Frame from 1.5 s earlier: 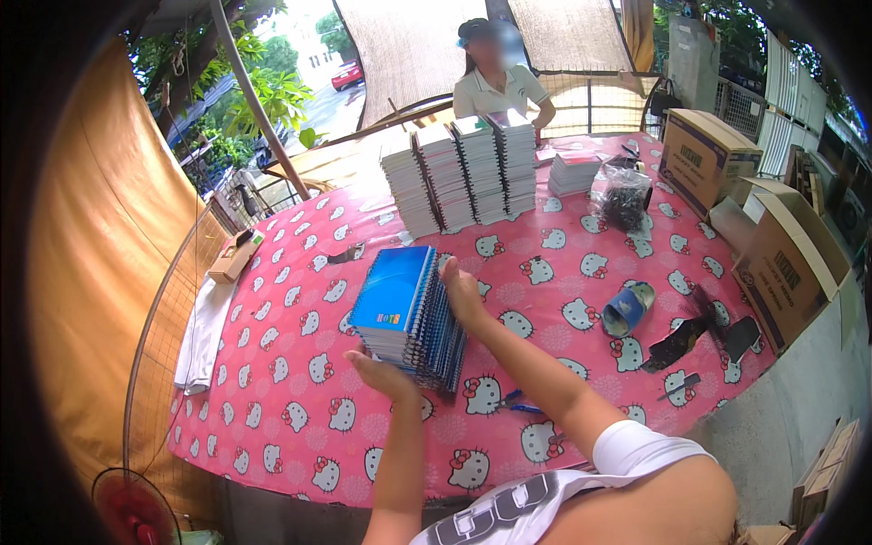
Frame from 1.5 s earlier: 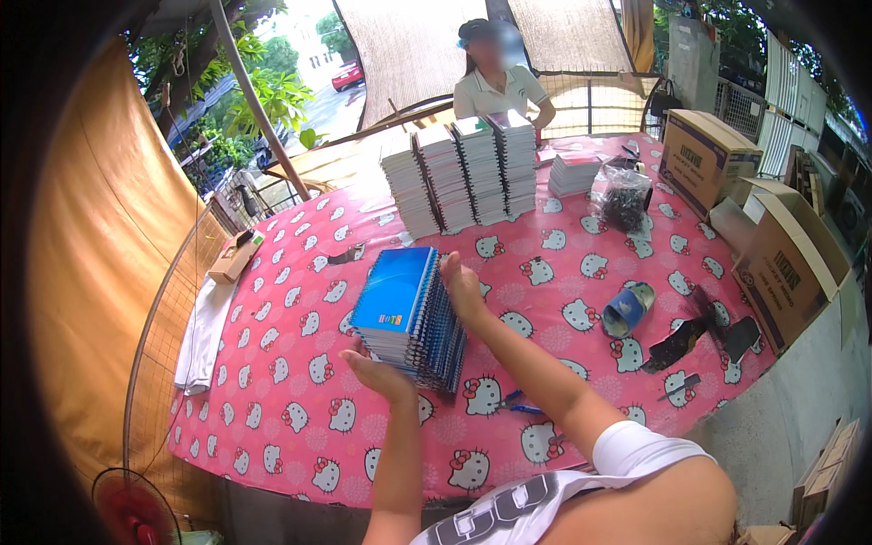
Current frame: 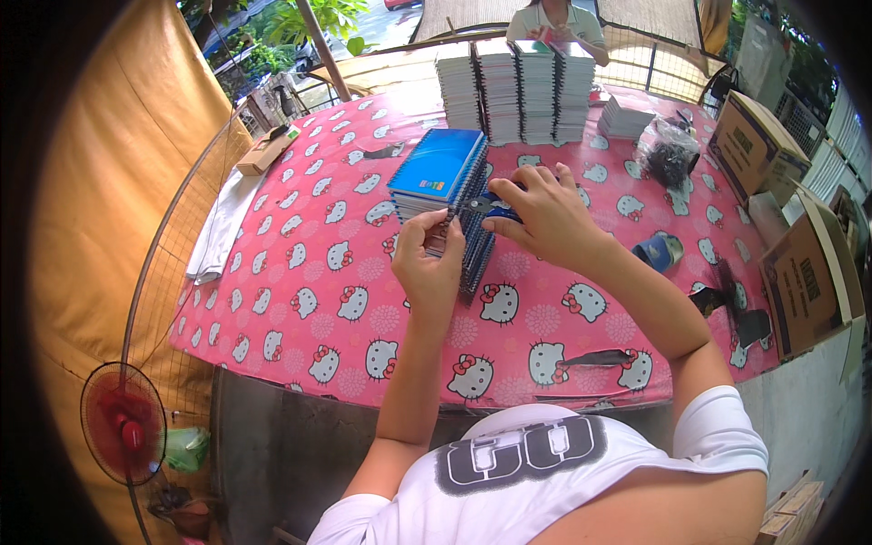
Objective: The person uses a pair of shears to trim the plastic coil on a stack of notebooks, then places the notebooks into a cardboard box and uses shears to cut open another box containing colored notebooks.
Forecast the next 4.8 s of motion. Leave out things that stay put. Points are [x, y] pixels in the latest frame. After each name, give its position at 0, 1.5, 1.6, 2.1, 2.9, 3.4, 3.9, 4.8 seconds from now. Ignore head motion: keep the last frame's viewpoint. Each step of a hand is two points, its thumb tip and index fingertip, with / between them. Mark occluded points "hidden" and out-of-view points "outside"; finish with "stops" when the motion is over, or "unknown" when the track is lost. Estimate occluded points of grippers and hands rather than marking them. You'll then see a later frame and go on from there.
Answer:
blue-handled shears: [490, 206] [492, 216] [489, 218] [487, 222] [495, 225] [493, 235] [485, 233] [481, 239]
bunch of black coil clippings: hidden [439, 228] [430, 236] [434, 236] [434, 242] [423, 243] [432, 248] [422, 254]
left hand: [453, 223]/[443, 212] [455, 223]/[435, 215] [453, 222]/[433, 213] [451, 228]/[432, 220] [453, 237]/[431, 227] [442, 237]/[425, 230] [452, 242]/[429, 231] [448, 246]/[428, 238]
right hand: [489, 223]/[496, 185] [487, 228]/[517, 202] [486, 235]/[516, 210] [485, 239]/[507, 205] [494, 240]/[518, 209] [495, 252]/[524, 236] [489, 245]/[509, 211] [485, 253]/[505, 226]

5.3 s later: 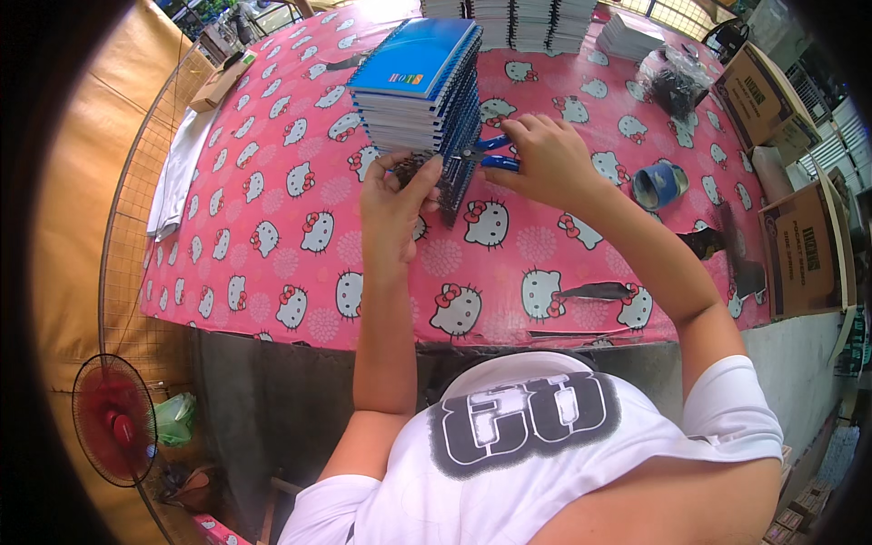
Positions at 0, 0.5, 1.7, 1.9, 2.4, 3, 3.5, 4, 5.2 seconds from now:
blue-handled shears: [488, 154] [492, 159] [491, 170] [480, 172] [482, 173] [490, 168] [491, 175] [494, 178] [482, 188]
bunch of black coil clippings: [409, 169] [401, 174] [411, 184] [417, 186] [419, 189] [421, 189] [412, 195] [416, 195] [422, 200]
left hand: [434, 161]/[410, 154] [425, 164]/[403, 159] [436, 176]/[410, 171] [444, 178]/[414, 170] [448, 184]/[418, 173] [448, 184]/[421, 173] [440, 186]/[417, 179] [443, 188]/[418, 181] [450, 195]/[424, 186]
right hand: [483, 173]/[513, 137] [487, 177]/[524, 162] [481, 185]/[513, 154] [475, 189]/[506, 164] [480, 194]/[505, 160] [492, 185]/[514, 152] [492, 187]/[516, 162] [492, 190]/[519, 165] [486, 216]/[511, 191]

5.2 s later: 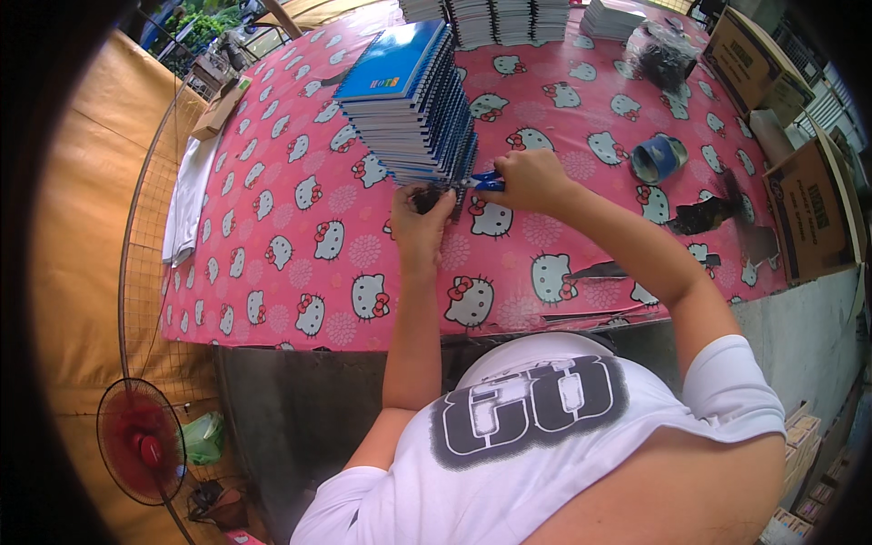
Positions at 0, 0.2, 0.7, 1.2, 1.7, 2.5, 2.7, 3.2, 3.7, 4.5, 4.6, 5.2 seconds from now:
blue-handled shears: [482, 181] [487, 177] [479, 182] [482, 186] [481, 183] [480, 197] [488, 191] [489, 193] [490, 196] [480, 199] stops
bunch of black coil clippings: [425, 199] [429, 198] [422, 199] [425, 201] [425, 205] [421, 210] [423, 211] [421, 215] [424, 216] [432, 216] [430, 214] [438, 219]
left hand: [451, 191]/[426, 186] [452, 191]/[428, 185] [444, 190]/[424, 186] [450, 193]/[426, 188] [451, 196]/[429, 193] [447, 202]/[426, 200] [448, 204]/[429, 202] [445, 206]/[425, 205] [449, 207]/[427, 206] [458, 209]/[435, 207] [454, 209]/[431, 207] [454, 216]/[439, 208]
right hand: [489, 208]/[511, 181] [489, 192]/[505, 159] [484, 196]/[508, 184] [484, 201]/[509, 188] [484, 194]/[498, 166] [488, 212]/[509, 199] [488, 196]/[507, 177] [491, 201]/[510, 182] [492, 209]/[514, 189] [485, 212]/[508, 196] [486, 217]/[511, 203] [489, 216]/[511, 204]

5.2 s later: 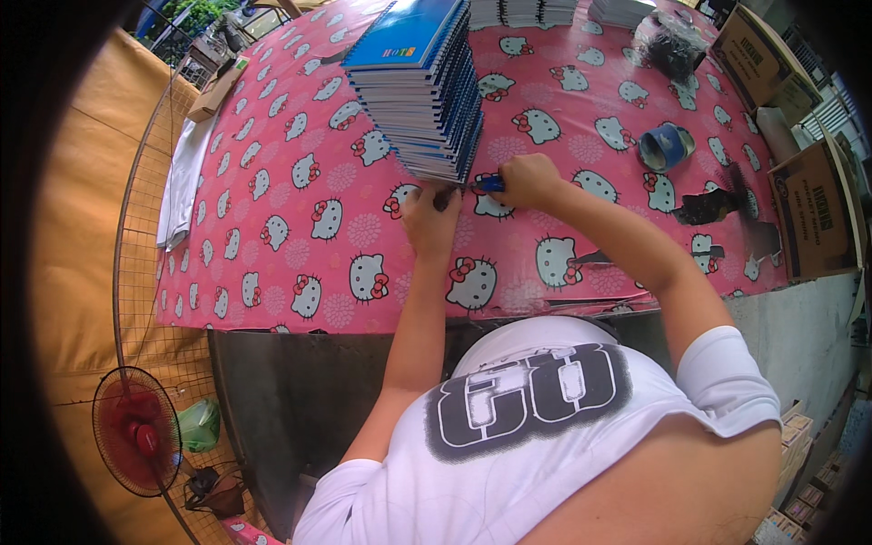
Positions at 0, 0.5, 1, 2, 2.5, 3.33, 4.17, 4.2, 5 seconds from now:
blue-handled shears: [488, 184] [485, 185] [485, 180] [484, 179] [484, 185] [701, 199] [676, 139] [676, 138] [680, 160]
bunch of black coil clippings: [441, 199] [448, 200] [451, 200] [454, 198] [452, 201] [579, 129] [630, 173] [633, 172] [643, 24]
blue slide sandal: [666, 146] [666, 146] [666, 146] [666, 146] [666, 146] [666, 146] [671, 134] stops
left hand: [457, 195]/[442, 187] [461, 197]/[444, 191] [463, 197]/[447, 189] [461, 197]/[451, 184] [462, 200]/[450, 188] [570, 103]/[574, 113] [644, 179]/[629, 149] [647, 179]/[632, 149] [643, 7]/[646, 11]
right hand: [494, 197]/[516, 185] [489, 202]/[513, 185] [491, 191]/[512, 172] [489, 194]/[509, 170] [489, 206]/[506, 182] [709, 182]/[689, 199] [676, 148]/[683, 135] [678, 146]/[684, 134] [674, 159]/[664, 157]

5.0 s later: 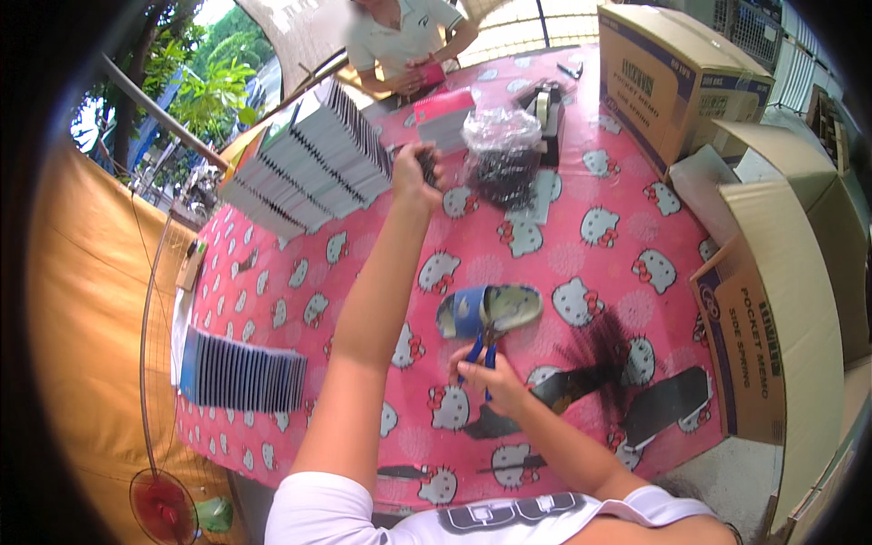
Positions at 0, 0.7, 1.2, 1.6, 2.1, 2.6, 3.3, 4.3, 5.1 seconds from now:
blue-handled shears: [484, 354] [473, 347] [470, 345] [444, 367] [410, 396] [284, 399] [228, 401] [231, 397] [239, 396]
left hand: [420, 140]/[428, 144] [495, 132]/[491, 130] [472, 120]/[474, 101] [327, 458]/[460, 422] outside outside [218, 359]/[208, 327] [216, 369]/[223, 355] [199, 357]/[222, 358]
right hand: [461, 365]/[455, 361] [452, 363]/[447, 355] [447, 368]/[442, 360] [469, 370]/[464, 356] [394, 411]/[394, 390] [274, 394]/[278, 383] [236, 414]/[225, 388] [230, 406]/[243, 395] [238, 411]/[245, 389]

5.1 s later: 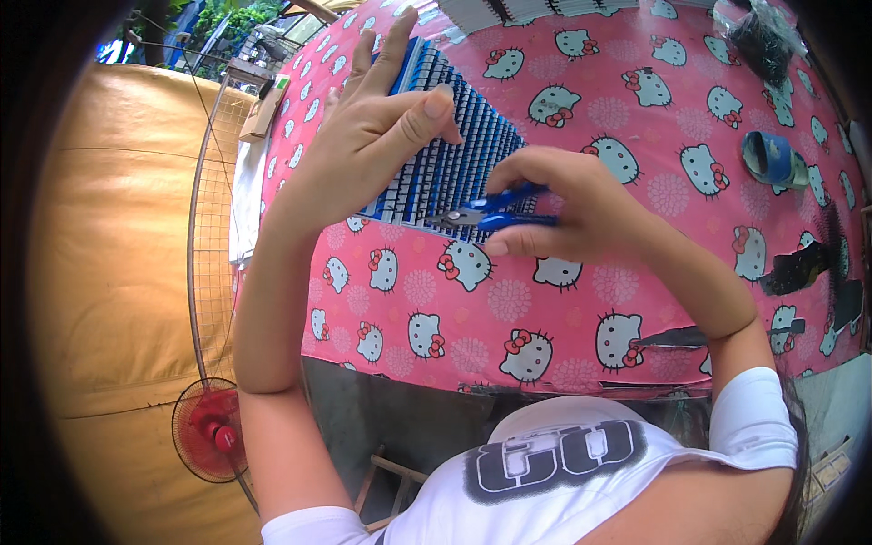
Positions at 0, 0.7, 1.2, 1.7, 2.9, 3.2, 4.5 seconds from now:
blue-handled shears: [493, 213] [498, 222] [494, 222] [492, 244] [521, 238] [508, 231] [525, 236]
left hand: [435, 95]/[446, 131] [432, 111]/[437, 137] [432, 132]/[429, 130] [432, 146]/[425, 130] [431, 221]/[480, 193] [429, 202]/[459, 195] [426, 218]/[477, 202]
right hand: [496, 245]/[503, 199] [514, 248]/[515, 188] [501, 255]/[501, 209] [488, 237]/[511, 240] [532, 262]/[534, 210] [519, 248]/[521, 203] [533, 256]/[533, 207]

